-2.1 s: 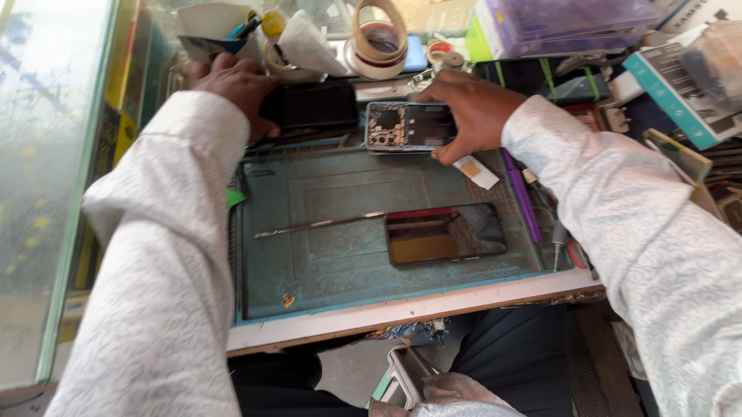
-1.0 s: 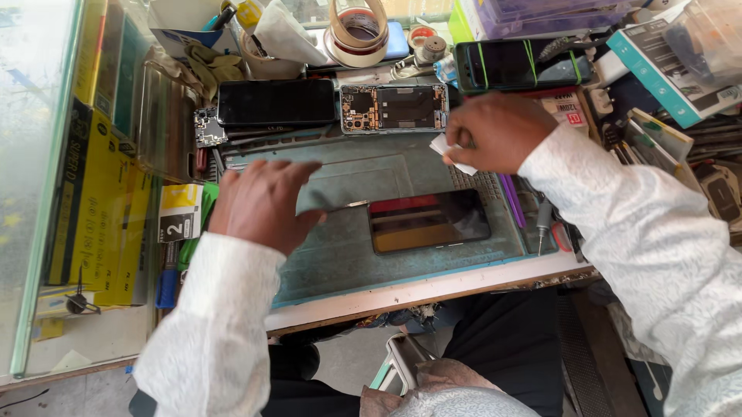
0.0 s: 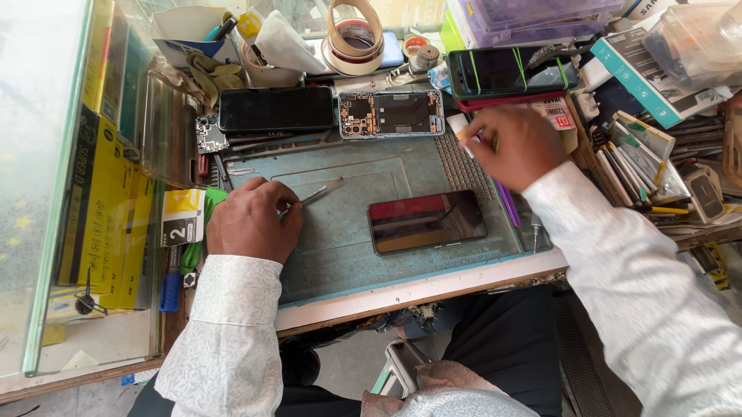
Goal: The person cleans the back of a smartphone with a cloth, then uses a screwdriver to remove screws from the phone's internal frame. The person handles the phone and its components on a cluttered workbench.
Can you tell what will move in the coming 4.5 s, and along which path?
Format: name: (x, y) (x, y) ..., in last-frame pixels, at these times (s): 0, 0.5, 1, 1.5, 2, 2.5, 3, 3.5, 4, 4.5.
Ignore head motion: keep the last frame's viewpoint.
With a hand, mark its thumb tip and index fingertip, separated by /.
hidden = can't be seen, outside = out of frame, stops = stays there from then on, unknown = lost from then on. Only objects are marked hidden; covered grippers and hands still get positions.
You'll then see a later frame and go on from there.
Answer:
dark Vivo smartphone: (427, 221) (427, 221) (426, 224) (413, 208) (347, 235) (334, 255) (342, 261) (352, 266) (358, 265) (361, 265)
thin metal spudger: (301, 202) (290, 190) (305, 177) (291, 179) stops
pale silver pry card: hidden hidden hidden hidden hidden hidden (466, 191) (387, 266) (389, 271) (388, 276)
left hand: (293, 205)/(289, 203) (285, 199)/(279, 193) (298, 183)/(295, 178) (354, 229)/(342, 200) (345, 236)/(288, 202) (319, 226)/(340, 195) (320, 215)/(362, 211) (347, 218)/(357, 191) (358, 222)/(357, 195) (367, 223)/(357, 195)
right hand: (468, 143)/(474, 140) (449, 258)/(426, 189) (451, 259)/(428, 191) (426, 252)/(426, 177) (377, 302)/(371, 223) (530, 194)/(542, 170) (471, 205)/(456, 179) (415, 260)/(374, 259) (411, 262)/(371, 265) (399, 271)/(372, 271)

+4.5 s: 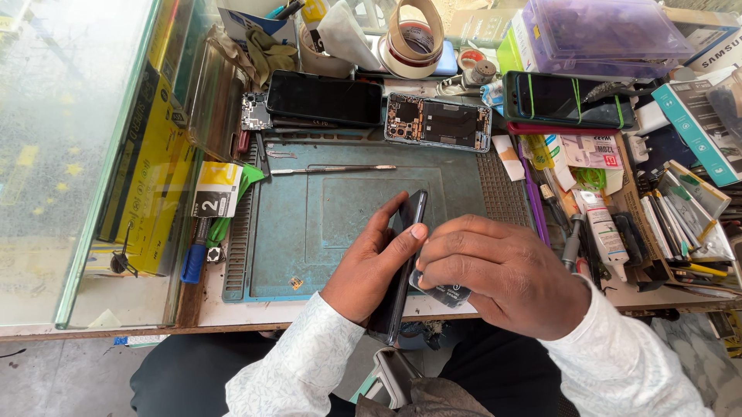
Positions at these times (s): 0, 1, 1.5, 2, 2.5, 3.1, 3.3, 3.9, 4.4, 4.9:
dark Vivo smartphone: (401, 269) (402, 246) (411, 226) (434, 205) (427, 203) (444, 227) (447, 231) (449, 247) stops
pale silver pry card: (441, 286) (395, 343) (370, 360) (490, 136) (502, 171) (511, 200) (505, 198) (486, 187) (471, 188) (472, 191)
left hand: (418, 228)/(404, 198) (415, 224)/(417, 202) (417, 219)/(420, 207) (345, 178)/(427, 235) (451, 236)/(400, 155) (454, 261)/(426, 175) (456, 269)/(436, 185) (444, 288)/(446, 200) (439, 296)/(443, 209) (438, 285)/(431, 224)
right hand: (450, 282)/(428, 279) (396, 334)/(384, 334) (385, 347)/(366, 342) (463, 175)/(472, 160) (480, 191)/(480, 179) (488, 216)/(483, 213) (484, 214)/(479, 207) (475, 205)/(472, 206) (465, 207)/(470, 213) (480, 205)/(472, 208)

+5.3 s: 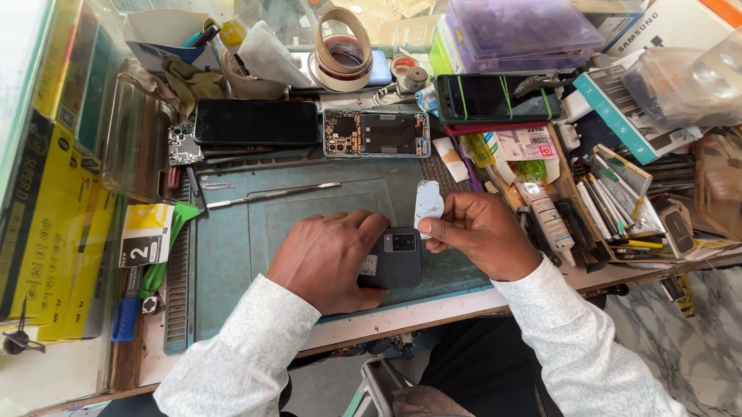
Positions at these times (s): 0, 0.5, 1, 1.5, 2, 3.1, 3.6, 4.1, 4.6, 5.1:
dark Vivo smartphone: (377, 258) (372, 263) (364, 259) (364, 263) (362, 263) (377, 230) (364, 227) (348, 216) stops
pale silver pry card: (429, 206) (406, 207) (397, 203) (394, 208) (383, 208) (416, 254) (390, 261) (384, 255) (386, 247) (425, 237)
left hand: (374, 296)/(372, 238) (369, 305)/(370, 241) (372, 301)/(354, 238) (374, 310)/(351, 242) (373, 308)/(350, 244) (385, 285)/(351, 210) (358, 237)/(344, 199) (357, 229)/(329, 199) (379, 240)/(328, 207) (390, 240)/(342, 209)
right hand: (425, 225)/(434, 231) (406, 225)/(416, 228) (397, 220)/(399, 220) (401, 224)/(406, 229) (389, 224)/(392, 226) (407, 253)/(408, 263) (382, 272)/(377, 270) (376, 266)/(369, 268) (374, 252)/(372, 261) (374, 274)/(377, 263)

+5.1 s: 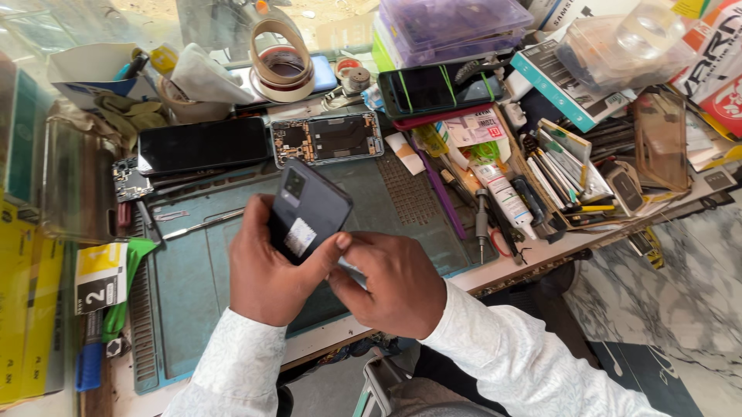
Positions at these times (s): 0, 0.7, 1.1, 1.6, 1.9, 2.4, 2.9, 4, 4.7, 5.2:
dark Vivo smartphone: (305, 220) (251, 227) (256, 230) (251, 231) (250, 229) (246, 233) (248, 238) (243, 230) (266, 211) (291, 250)
pale silver pry card: (384, 230) (435, 208) (425, 198) stops
black flat pry tool: hidden hidden hidden hidden (519, 172) (429, 190) (324, 250) (322, 265) (364, 242) (374, 232)
left hand: (345, 239)/(295, 215) (259, 229)/(254, 203) (268, 230)/(262, 206) (264, 231)/(259, 206) (264, 228)/(253, 201) (257, 221)/(239, 206) (260, 222)/(234, 209) (236, 209)/(220, 209) (208, 211)/(206, 192) (280, 269)/(259, 227)
right hand: (335, 275)/(337, 264) (428, 224)/(429, 191) (537, 203)/(504, 174) (514, 200)/(532, 190) (519, 171)/(548, 157) (432, 205)/(432, 165) (315, 261)/(324, 254) (307, 279)/(323, 278) (329, 253)/(334, 247) (355, 250)/(367, 241)

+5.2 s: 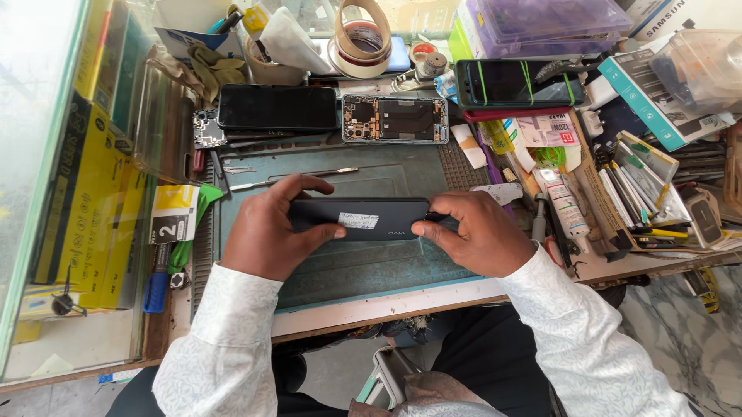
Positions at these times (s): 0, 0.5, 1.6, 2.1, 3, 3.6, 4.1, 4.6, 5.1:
dark Vivo smartphone: (354, 219) (363, 215) (359, 212) (361, 214) (361, 215) (374, 201) (367, 198) stops
black flat pry tool: (436, 217) (442, 215) (416, 265) (442, 220) (428, 250) (418, 240) (403, 238) (407, 238) (388, 245)
left hand: (342, 235)/(328, 192) (357, 259)/(349, 182) (373, 253)/(362, 176) (375, 256)/(365, 179) (375, 259)/(363, 182) (360, 242)/(351, 170) (360, 241)/(343, 172) stops
right hand: (414, 231)/(425, 225) (421, 226)/(426, 219) (412, 256)/(432, 266) (445, 217)/(453, 231) (422, 239)/(440, 262) (416, 226)/(411, 251) (400, 224)/(396, 247) (399, 223)/(398, 250) (386, 230)/(382, 256)

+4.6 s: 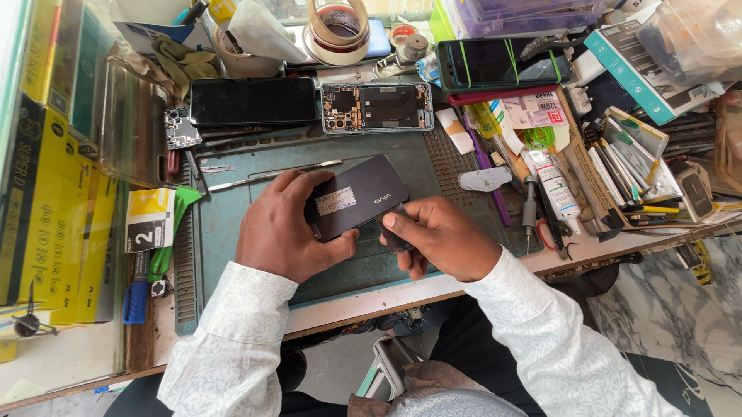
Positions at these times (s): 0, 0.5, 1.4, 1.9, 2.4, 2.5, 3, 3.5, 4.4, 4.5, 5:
black flat pry tool: (395, 233) (376, 241) (373, 239) (363, 249) (357, 250) (356, 251) (351, 253) (350, 249) (412, 219) (413, 220) (408, 214)
left hand: (350, 240)/(326, 176) (348, 241)/(327, 172) (339, 242)/(327, 176) (337, 249)/(328, 172) (331, 253)/(329, 167) (333, 253)/(329, 166) (331, 252)/(326, 160) (339, 244)/(322, 156) (342, 257)/(338, 165) stops
right hand: (387, 219)/(388, 246) (373, 226)/(372, 253) (373, 220)/(367, 249) (360, 230)/(362, 260) (354, 233)/(359, 263) (352, 234)/(357, 264) (345, 236)/(349, 266) (345, 232)/(352, 263) (404, 197)/(414, 223) (403, 197)/(414, 223) (398, 191)/(408, 215)

